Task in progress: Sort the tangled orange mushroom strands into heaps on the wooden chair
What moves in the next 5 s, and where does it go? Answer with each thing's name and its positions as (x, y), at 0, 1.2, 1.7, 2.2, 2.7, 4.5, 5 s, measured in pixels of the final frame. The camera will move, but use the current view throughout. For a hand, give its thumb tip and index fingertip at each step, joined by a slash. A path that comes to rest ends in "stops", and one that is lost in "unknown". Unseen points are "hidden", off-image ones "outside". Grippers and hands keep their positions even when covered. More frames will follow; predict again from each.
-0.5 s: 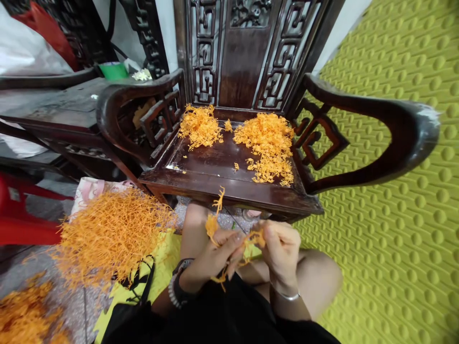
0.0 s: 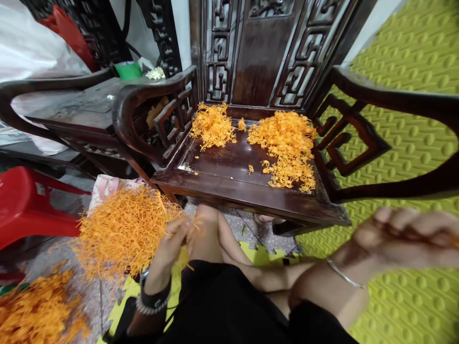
branching orange mushroom strand: (191, 229) (185, 234) (237, 212) (256, 223) (258, 224) hidden (246, 241)
left hand: (190, 217)/(187, 240) (164, 215)/(172, 217) (224, 208)/(221, 215) (257, 229)/(256, 234) (264, 237)/(257, 255) unknown
right hand: (369, 163)/(353, 188) (256, 173)/(257, 167) (263, 236)/(247, 196) (256, 206)/(261, 205) (270, 205)/(277, 195) unknown

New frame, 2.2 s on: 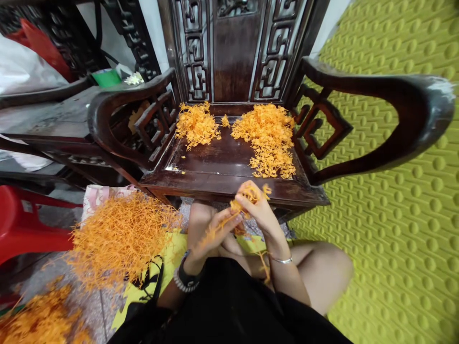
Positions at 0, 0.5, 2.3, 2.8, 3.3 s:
branching orange mushroom strand: (238, 210) (241, 212) hidden (228, 227) (219, 256)
left hand: (239, 215)/(240, 221) (247, 223)/(243, 240) unknown
right hand: (234, 194)/(241, 193) (250, 192)/(258, 183) unknown

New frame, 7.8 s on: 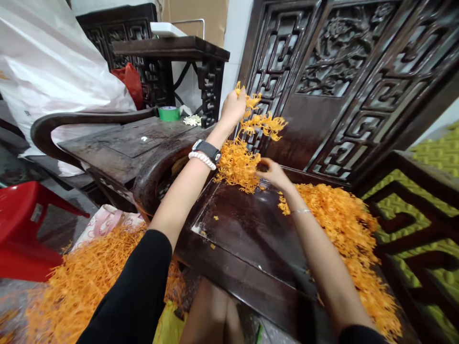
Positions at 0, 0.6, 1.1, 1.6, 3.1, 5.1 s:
branching orange mushroom strand with many tufts: hidden (257, 152) (242, 169) (237, 181) (244, 141) hidden

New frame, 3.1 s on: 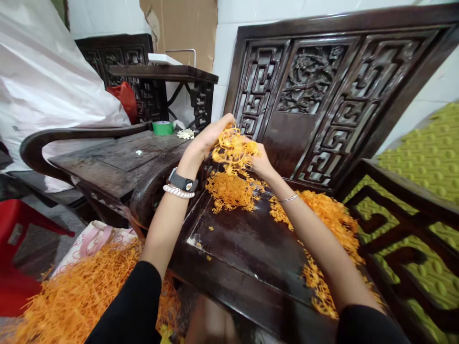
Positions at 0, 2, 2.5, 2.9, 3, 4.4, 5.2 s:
branching orange mushroom strand with many tufts: (234, 153) outside hidden outside outside hidden outside
left hand: (231, 112)/(229, 121) outside unknown
right hand: (241, 148)/(239, 131) outside unknown

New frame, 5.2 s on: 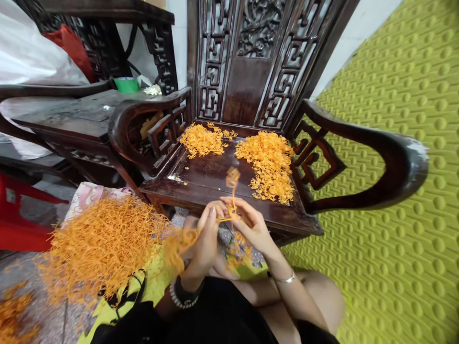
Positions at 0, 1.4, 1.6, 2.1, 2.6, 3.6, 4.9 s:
branching orange mushroom strand with many tufts: (219, 225) (223, 247) (124, 276) (202, 248) (229, 232) (217, 238) hidden
left hand: (211, 206)/(217, 215) (204, 220)/(197, 249) (146, 221)/(150, 247) (230, 241)/(229, 258) (239, 247)/(242, 259) (215, 235)/(214, 257) unknown
right hand: (237, 218)/(230, 205) (306, 211)/(310, 244) (400, 215)/(371, 243) (276, 159)/(283, 165) (242, 204)/(235, 197) (311, 156)/(303, 177) (376, 172)/(337, 199)

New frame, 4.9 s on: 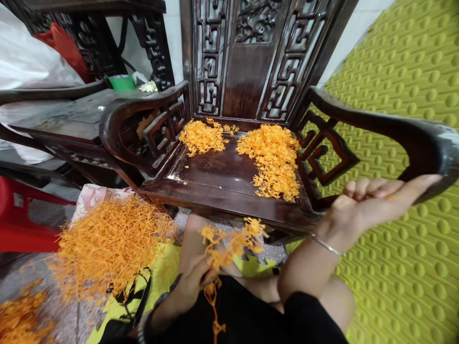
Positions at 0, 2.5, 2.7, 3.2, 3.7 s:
branching orange mushroom strand with many tufts: hidden outside outside (233, 236) (231, 206)

